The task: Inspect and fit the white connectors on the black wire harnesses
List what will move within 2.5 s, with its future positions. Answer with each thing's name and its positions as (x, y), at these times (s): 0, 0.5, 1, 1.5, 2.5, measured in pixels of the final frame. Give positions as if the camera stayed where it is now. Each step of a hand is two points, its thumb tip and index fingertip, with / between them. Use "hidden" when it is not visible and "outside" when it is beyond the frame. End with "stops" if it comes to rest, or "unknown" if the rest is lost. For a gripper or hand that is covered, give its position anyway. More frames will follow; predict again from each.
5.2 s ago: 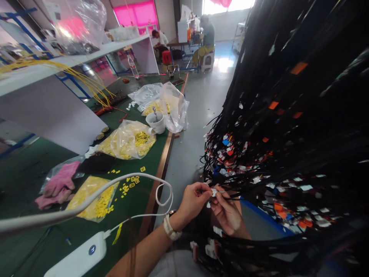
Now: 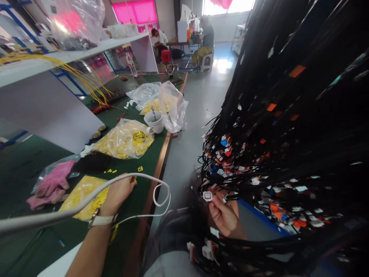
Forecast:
small yellow clip: hidden (132, 180) (164, 188) (209, 200) (210, 203)

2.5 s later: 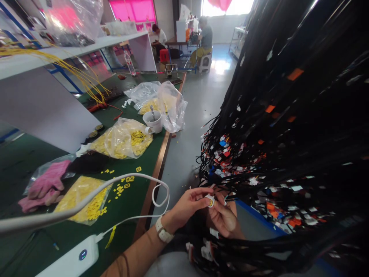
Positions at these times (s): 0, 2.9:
bundle of black wire harnesses: (271, 251) (345, 192)
left hand: (213, 200)/(214, 192) (315, 246)/(308, 227)
right hand: (213, 202)/(220, 194) outside/(296, 212)

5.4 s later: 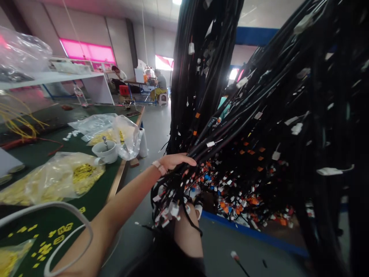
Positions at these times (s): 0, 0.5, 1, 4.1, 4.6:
bundle of black wire harnesses: (231, 123) (213, 117) (204, 117) (227, 143) (225, 146)
left hand: (197, 165)/(201, 168) (183, 157)/(179, 158) (173, 153)/(169, 156) (208, 180)/(206, 179) (202, 187)/(203, 183)

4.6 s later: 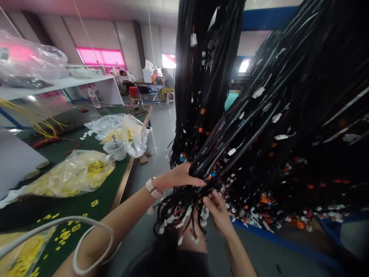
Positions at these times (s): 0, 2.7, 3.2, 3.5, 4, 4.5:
bundle of black wire harnesses: (231, 142) (231, 166) (233, 137) (221, 160) (212, 169) hidden
left hand: (205, 185)/(207, 181) (190, 219)/(195, 209) unknown
right hand: (204, 196)/(202, 188) (186, 170)/(189, 168) (186, 165)/(195, 163) (185, 174)/(187, 171) (201, 190)/(183, 183) unknown

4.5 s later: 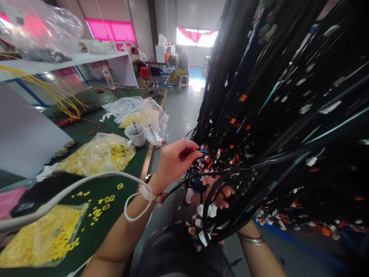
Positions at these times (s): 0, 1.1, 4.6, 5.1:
white connector: hidden (206, 196) hidden (214, 204)
bundle of black wire harnesses: hidden (258, 185) hidden (267, 198)
left hand: (202, 154)/(198, 151) (177, 181)/(179, 182) (98, 210)/(99, 210) (108, 204)/(108, 208)

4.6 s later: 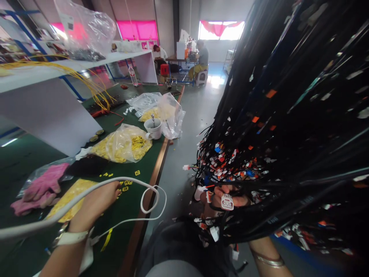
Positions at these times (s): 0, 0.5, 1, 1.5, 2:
small yellow clip: hidden (128, 183) (164, 189) (226, 200) (229, 201)
bundle of black wire harnesses: hidden (291, 205) (291, 205) (302, 200) (302, 200)
left hand: (120, 189)/(120, 190) (128, 186)/(127, 190) unknown

